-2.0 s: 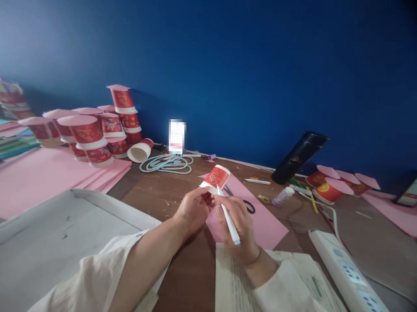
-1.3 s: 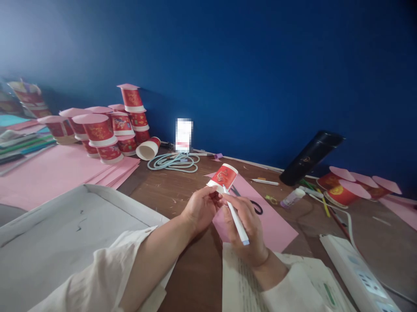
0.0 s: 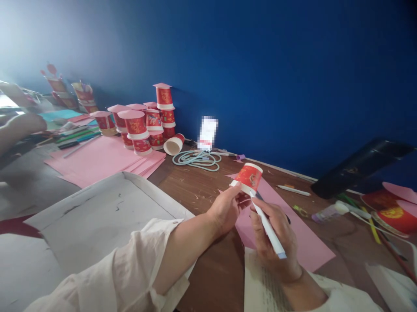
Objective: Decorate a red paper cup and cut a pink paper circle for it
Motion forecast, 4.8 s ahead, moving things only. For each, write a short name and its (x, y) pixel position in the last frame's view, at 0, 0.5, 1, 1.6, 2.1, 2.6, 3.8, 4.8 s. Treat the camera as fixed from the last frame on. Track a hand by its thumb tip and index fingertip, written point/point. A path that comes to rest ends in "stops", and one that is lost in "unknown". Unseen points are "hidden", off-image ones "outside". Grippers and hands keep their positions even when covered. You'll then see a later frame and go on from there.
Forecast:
red paper cup: (248, 179) (251, 181) (251, 184) (247, 181) (251, 178) (250, 179) (239, 181) (246, 173)
white marker with pale blue end: (269, 229) (269, 228) (269, 228) (269, 232) (267, 233) (267, 234) stops
left hand: (245, 183)/(248, 186) (255, 199)/(253, 190) (248, 186)/(250, 189) (249, 188)/(250, 191) (234, 175)/(244, 185) (245, 189)/(244, 184) (230, 180)/(232, 183) (245, 184)/(245, 184)
right hand: (255, 215)/(253, 200) (255, 215)/(253, 201) (255, 215)/(253, 201) (253, 216)/(251, 202) (252, 218)/(251, 205) stops

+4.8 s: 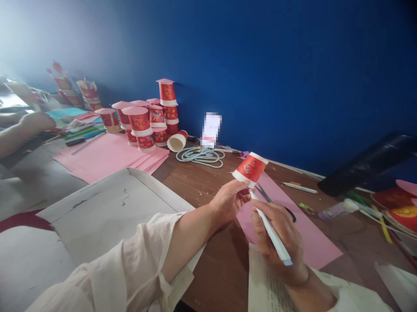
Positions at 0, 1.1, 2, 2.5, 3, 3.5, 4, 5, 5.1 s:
red paper cup: (251, 169) (258, 172) (256, 169) (254, 168) (254, 168) (256, 171) (260, 174) (263, 174) (261, 172)
white marker with pale blue end: (272, 232) (272, 232) (272, 232) (272, 231) (272, 230) (272, 231) (276, 217) stops
left hand: (250, 180)/(250, 180) (258, 190)/(257, 187) (249, 182)/(255, 182) (245, 172)/(253, 179) (260, 186)/(255, 181) (259, 184)/(256, 186) (263, 191)/(260, 188) (262, 185)/(265, 187) (262, 185)/(264, 188)
right hand: (256, 217)/(253, 202) (256, 216)/(254, 202) (256, 216)/(253, 202) (255, 216)/(253, 202) (256, 216)/(253, 202) (256, 216)/(254, 202) (263, 207)/(264, 191) stops

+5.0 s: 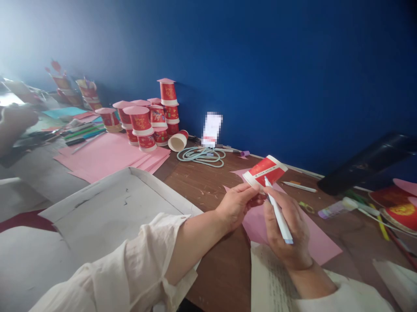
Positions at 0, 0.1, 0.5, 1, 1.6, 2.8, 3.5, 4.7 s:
red paper cup: (265, 173) (262, 171) (267, 175) (261, 186) (265, 179) (260, 174) (261, 177) (270, 182)
white marker with pale blue end: (280, 216) (278, 215) (279, 215) (282, 214) (282, 218) (290, 227) (277, 235) (286, 222)
left hand: (264, 184)/(266, 186) (264, 184)/(265, 187) (263, 195)/(267, 200) (259, 203)/(273, 200) (267, 218)/(277, 217) (255, 186)/(258, 185) (248, 186)/(252, 190) (273, 204)/(272, 200)
right hand: (267, 206)/(268, 187) (265, 205)/(266, 188) (265, 206)/(268, 189) (269, 206)/(273, 187) (272, 201)/(275, 192) (271, 206)/(271, 195) (255, 215)/(254, 206) (268, 204)/(269, 193)

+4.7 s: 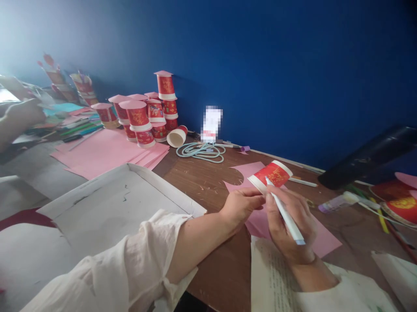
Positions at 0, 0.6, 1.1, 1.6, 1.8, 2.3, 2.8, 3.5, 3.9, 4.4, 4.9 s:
red paper cup: (271, 177) (281, 179) (275, 180) (268, 174) (264, 175) (257, 173) stops
left hand: (273, 198)/(272, 195) (264, 179)/(266, 195) (250, 170)/(255, 184) (260, 179)/(257, 181) (265, 184)/(260, 179) (264, 185)/(262, 186) (265, 186)/(263, 186) (266, 186)/(264, 186) (264, 187)/(264, 186) (265, 187)/(265, 187) (267, 188)/(268, 187)

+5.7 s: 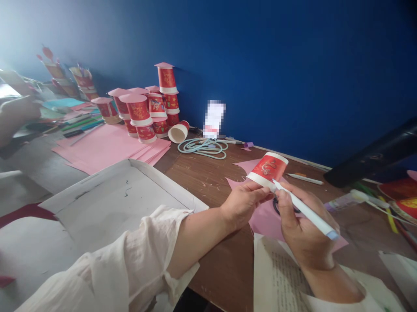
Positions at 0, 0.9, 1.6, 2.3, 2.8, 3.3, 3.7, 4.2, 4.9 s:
white marker with pale blue end: (306, 211) (304, 211) (304, 209) (302, 208) (299, 208) (301, 211) (310, 207) (307, 206) (306, 206)
left hand: (278, 187)/(278, 185) (270, 181)/(274, 182) (261, 182)/(269, 180) (263, 182)/(269, 181) (262, 182)/(267, 183) (258, 183)/(263, 181) (257, 182)/(264, 180) (259, 184)/(265, 182) (272, 185)/(272, 180)
right hand: (281, 193)/(281, 183) (280, 194)/(279, 185) (280, 194)/(280, 184) (276, 194)/(277, 186) (273, 194)/(272, 187) (274, 197)/(272, 189) (281, 193)/(282, 182) (278, 194)/(279, 183) (278, 193)/(278, 184)

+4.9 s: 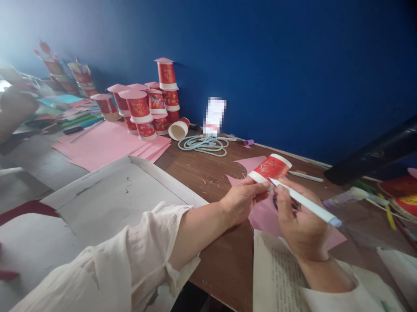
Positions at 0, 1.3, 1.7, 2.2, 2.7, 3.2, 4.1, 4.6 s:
left hand: (272, 182)/(273, 177) (269, 182)/(269, 180) (268, 182)/(267, 180) (266, 181)/(265, 180) (264, 181)/(265, 180) (264, 181)/(264, 180) (261, 180)/(264, 178) (261, 178)/(264, 176)

